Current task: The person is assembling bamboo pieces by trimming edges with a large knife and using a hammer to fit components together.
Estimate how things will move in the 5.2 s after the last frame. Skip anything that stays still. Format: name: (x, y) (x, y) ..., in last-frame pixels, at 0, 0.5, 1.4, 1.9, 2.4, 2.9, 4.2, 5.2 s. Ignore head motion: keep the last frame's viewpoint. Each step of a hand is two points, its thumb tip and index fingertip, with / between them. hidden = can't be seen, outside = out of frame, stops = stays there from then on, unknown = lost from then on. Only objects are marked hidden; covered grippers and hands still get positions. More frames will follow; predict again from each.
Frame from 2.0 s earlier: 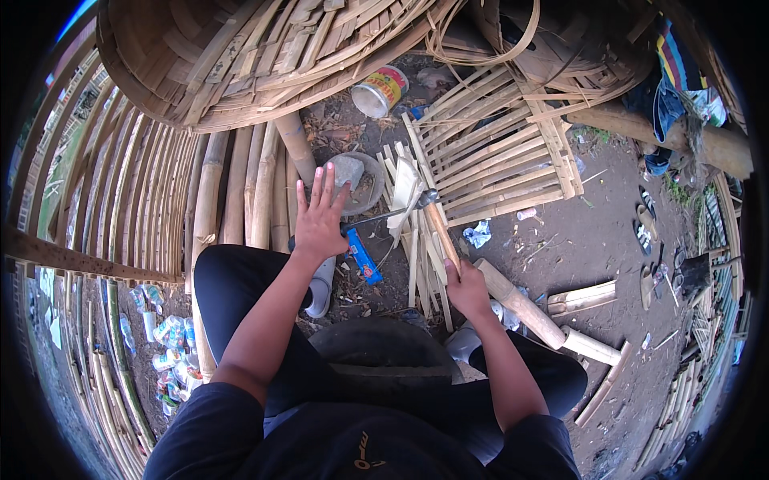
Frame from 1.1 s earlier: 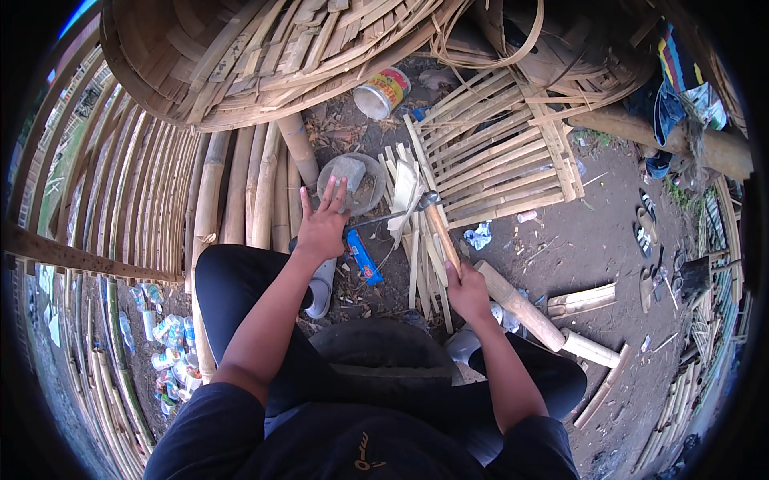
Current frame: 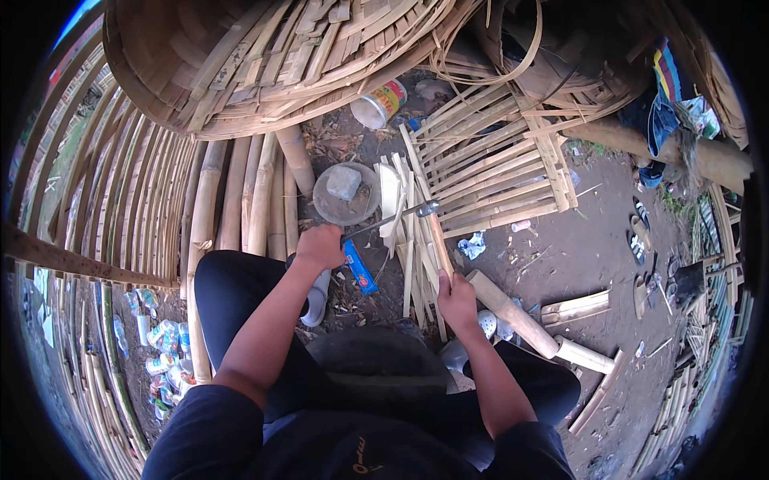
wooden-handled hammer: (437, 238) (430, 237) (433, 234) (489, 198) (425, 231) (499, 189) (437, 234) (438, 233)
left hand: (340, 250)/(337, 240) (347, 253)/(338, 244) (339, 252)/(333, 243) (337, 251)/(332, 243) (340, 254)/(336, 246) (336, 255)/(333, 247) (344, 259)/(339, 253) (338, 263)/(334, 257)
right hand: (442, 274)/(449, 286) (438, 271)/(446, 284) (434, 271)/(441, 281) (472, 245)/(474, 258) (429, 266)/(436, 279) (473, 241)/(470, 256) (439, 264)/(444, 275) (438, 265)/(442, 277)

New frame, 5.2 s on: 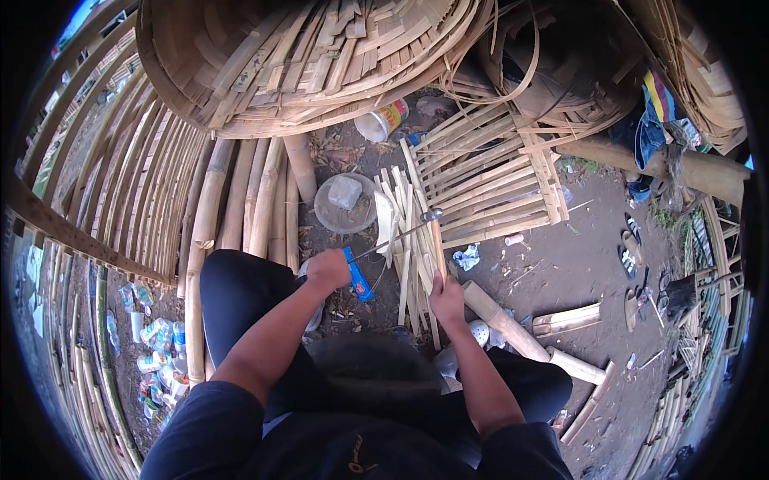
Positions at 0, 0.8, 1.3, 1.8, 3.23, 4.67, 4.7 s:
wooden-handled hammer: (437, 244) (422, 259) (431, 240) (432, 254) (504, 208) (412, 262) (410, 260)
wide bamboo slat: (384, 222) (402, 225) (401, 223) (388, 216) (388, 221) (409, 211) (406, 210)
left hand: (340, 269)/(336, 263) (356, 267)/(348, 263) (352, 267)/(348, 263) (347, 265)/(342, 260) (352, 269)/(342, 264) stops
right hand: (436, 274)/(440, 286) (427, 279)/(433, 290) (435, 272)/(442, 285) (435, 281)/(439, 291) (468, 250)/(465, 263) (418, 292)/(427, 300) (418, 291)/(426, 299)

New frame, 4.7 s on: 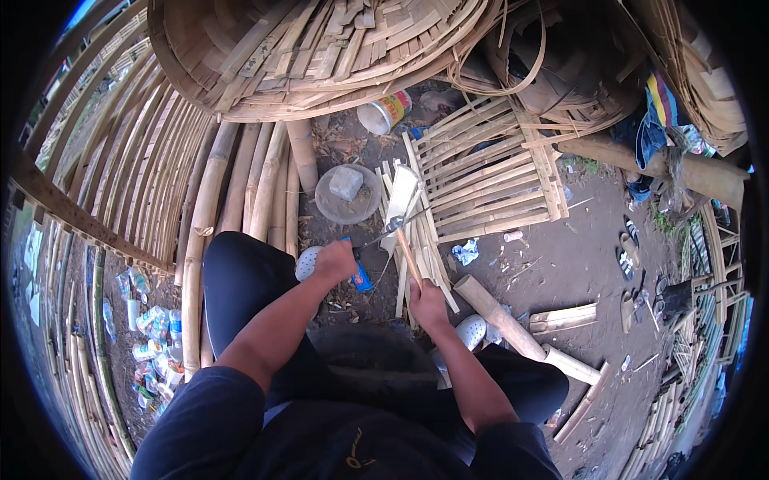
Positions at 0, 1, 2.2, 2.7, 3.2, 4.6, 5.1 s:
wooden-handled hammer: (404, 250) (406, 248) (461, 268) (404, 250) (399, 263) (411, 255) (431, 231)
wide bamboo slat: (400, 200) (403, 199) (397, 204) (397, 198) (393, 203) (390, 204) (385, 206)
left hand: (347, 258)/(344, 254) (356, 262)/(351, 254) (354, 274)/(345, 258) (356, 276)/(347, 261) (356, 277)/(349, 262) (359, 276)/(351, 277) (352, 276)/(347, 275)
right hand: (412, 281)/(420, 289) (413, 281)/(420, 289) (425, 269)/(432, 268) (411, 279)/(421, 287) (409, 290)/(418, 295) (415, 283)/(422, 293) (422, 258)/(426, 267)

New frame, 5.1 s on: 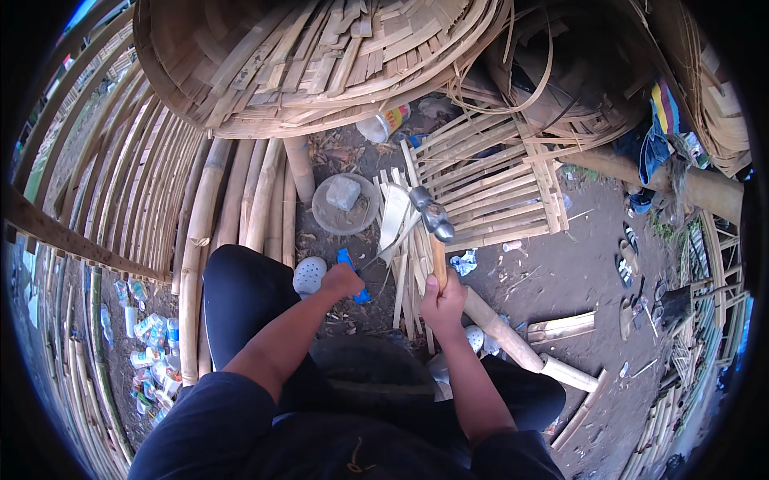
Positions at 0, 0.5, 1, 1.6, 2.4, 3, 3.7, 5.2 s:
wooden-handled hammer: (437, 248) (397, 270) (436, 274) (402, 259) (397, 268) (398, 271) (421, 253) (422, 254)
wide bamboo slat: (392, 218) (392, 217) (398, 219) (393, 214) (391, 216) (385, 218) (381, 221) (374, 224)
right hand: (428, 276)/(432, 284) (404, 298)/(413, 307) (419, 288)/(423, 293) (408, 292)/(416, 303) (403, 297)/(412, 305) (406, 300)/(414, 310) (425, 279)/(425, 290) (420, 274)/(422, 285)

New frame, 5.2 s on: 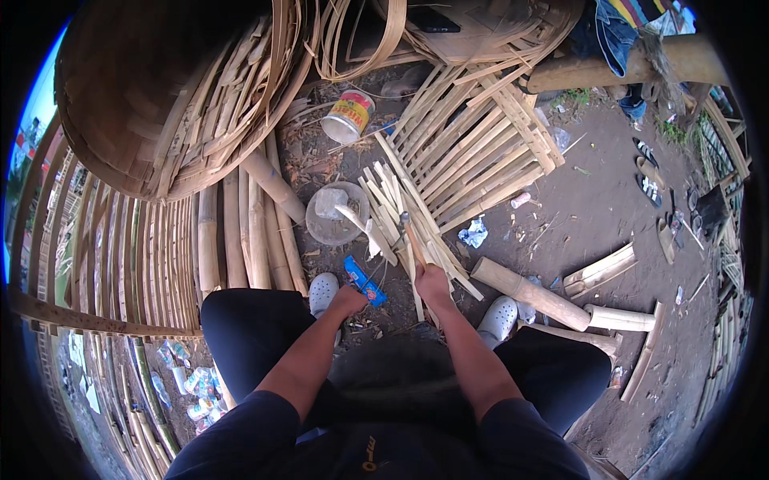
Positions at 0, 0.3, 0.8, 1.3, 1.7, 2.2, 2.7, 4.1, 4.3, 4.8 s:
wooden-handled hammer: (413, 241) (426, 202) (401, 190) (414, 202) (400, 245) (402, 261) (414, 268) (406, 213) (406, 211) (397, 251)
large black-handled knife: (374, 270) (364, 277) (366, 279) (369, 278) (366, 289) (368, 292) (369, 292) (363, 294) (368, 293) (378, 284)
wide bamboo slat: (362, 228) (347, 226) (347, 232) (347, 226) (341, 250) (340, 257) (333, 263) (332, 232) (339, 225) (390, 194)
narrow bamboo strip: (380, 238) (364, 235) (365, 241) (365, 236) (361, 262) (360, 269) (345, 275) (349, 236) (361, 230) (407, 187)
left hand: (362, 299)/(353, 306) (358, 300)/(352, 312) (359, 305)/(355, 311) (363, 304)/(358, 312) (362, 306)/(355, 315) (360, 309)/(355, 317) (365, 311)/(359, 318) (360, 314)/(357, 318) (365, 311)/(361, 318) (375, 309)/(367, 315)
right hand: (418, 262)/(425, 273) (417, 232)/(420, 243) (405, 231)/(412, 241) (419, 238)/(426, 248) (408, 266)/(418, 274) (407, 280)/(416, 290) (420, 288)/(427, 294) (412, 236)/(418, 250) (417, 233)/(425, 250) (422, 272)/(435, 288)

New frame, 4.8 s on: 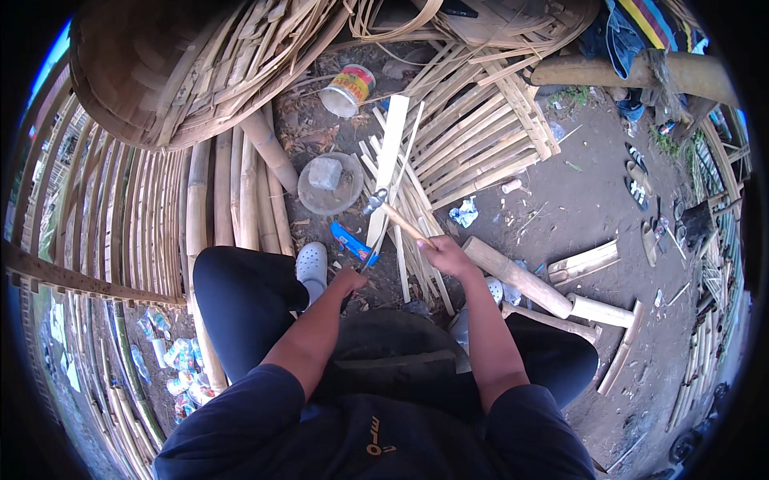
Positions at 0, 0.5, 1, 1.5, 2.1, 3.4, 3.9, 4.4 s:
wooden-handled hammer: (398, 218) (398, 214) (425, 236) (427, 240) (431, 248) stops
large black-handled knife: (369, 256) (348, 274) (345, 254) (386, 246) (414, 246) (428, 274) (407, 264) (391, 241)
wide bamboo slat: (388, 166) (386, 187) (395, 138) (500, 155) (531, 181) (493, 144) (421, 224) (430, 231)
narrow bamboo strip: (406, 161) (403, 176) (415, 143) (524, 165) (557, 190) (525, 153) (531, 148) (548, 168)
left hand: (365, 280)/(355, 286) (351, 294)/(343, 294) (345, 276)/(335, 278) (368, 269)/(359, 262) (379, 284)/(355, 276) (417, 277)/(397, 306) (396, 268)/(385, 297) (398, 263)/(384, 280)
right hand: (419, 243)/(429, 260) (411, 236)/(418, 253) (422, 248)/(437, 249) (484, 170)/(494, 175) (544, 174)/(544, 180) (503, 194)/(513, 168) (506, 189)/(502, 164) (537, 163)/(534, 159)

